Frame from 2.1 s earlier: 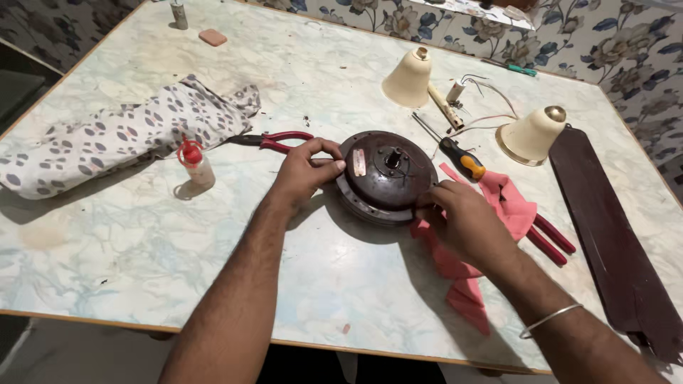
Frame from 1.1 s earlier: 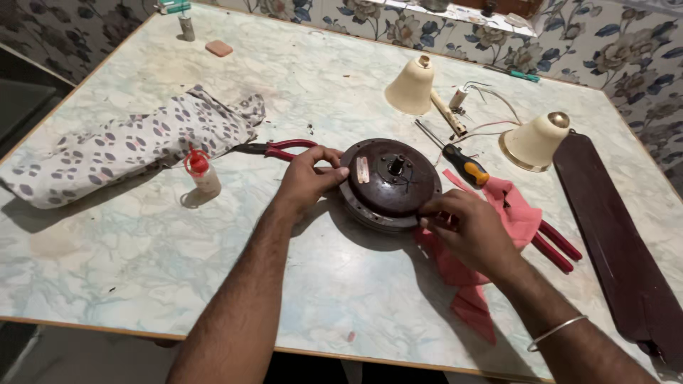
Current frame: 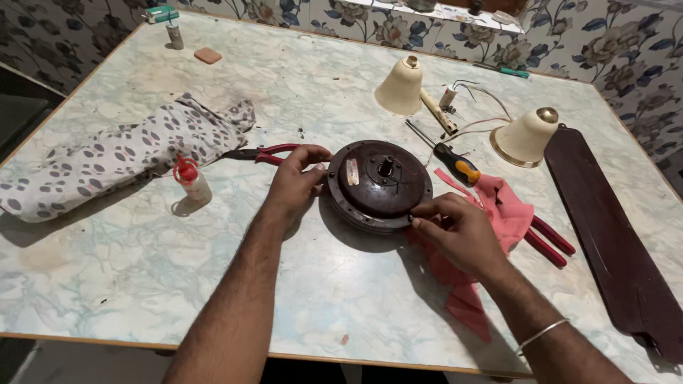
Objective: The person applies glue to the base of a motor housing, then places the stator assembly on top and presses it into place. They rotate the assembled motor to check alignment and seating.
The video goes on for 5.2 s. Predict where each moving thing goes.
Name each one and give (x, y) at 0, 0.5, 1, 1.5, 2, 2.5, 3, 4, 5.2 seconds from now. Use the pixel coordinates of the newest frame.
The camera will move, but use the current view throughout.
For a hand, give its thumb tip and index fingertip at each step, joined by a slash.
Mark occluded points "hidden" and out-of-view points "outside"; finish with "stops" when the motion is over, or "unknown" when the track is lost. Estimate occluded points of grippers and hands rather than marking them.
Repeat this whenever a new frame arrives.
left hand: (324, 167)/(330, 159) (326, 169)/(332, 162) (324, 171)/(334, 161) (323, 172)/(334, 163) (311, 172)/(325, 163) (307, 171)/(319, 163) (312, 171)/(323, 163) (310, 162)/(317, 158) (323, 172)/(322, 147)
right hand: (416, 224)/(415, 214) (413, 222)/(415, 213) (410, 221)/(413, 216) (411, 221)/(413, 215) (404, 221)/(406, 215) (398, 223)/(399, 217) (398, 224)/(400, 221) (403, 225)/(410, 215) (400, 228)/(404, 217)

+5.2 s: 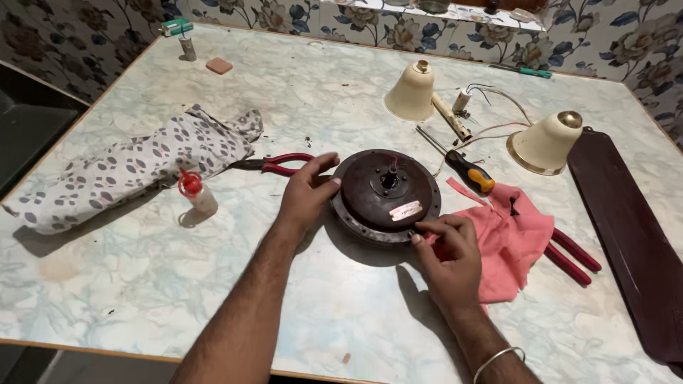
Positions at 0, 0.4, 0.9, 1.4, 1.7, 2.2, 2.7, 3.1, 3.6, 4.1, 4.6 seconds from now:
left hand: (338, 182)/(336, 156) (337, 187)/(346, 163) (335, 188)/(344, 164) (336, 189)/(345, 165) (337, 189)/(345, 164) (338, 189)/(346, 165) (337, 189)/(345, 166) (338, 189)/(346, 167) (336, 190)/(345, 166) (336, 189)/(346, 164) (333, 186)/(340, 164)

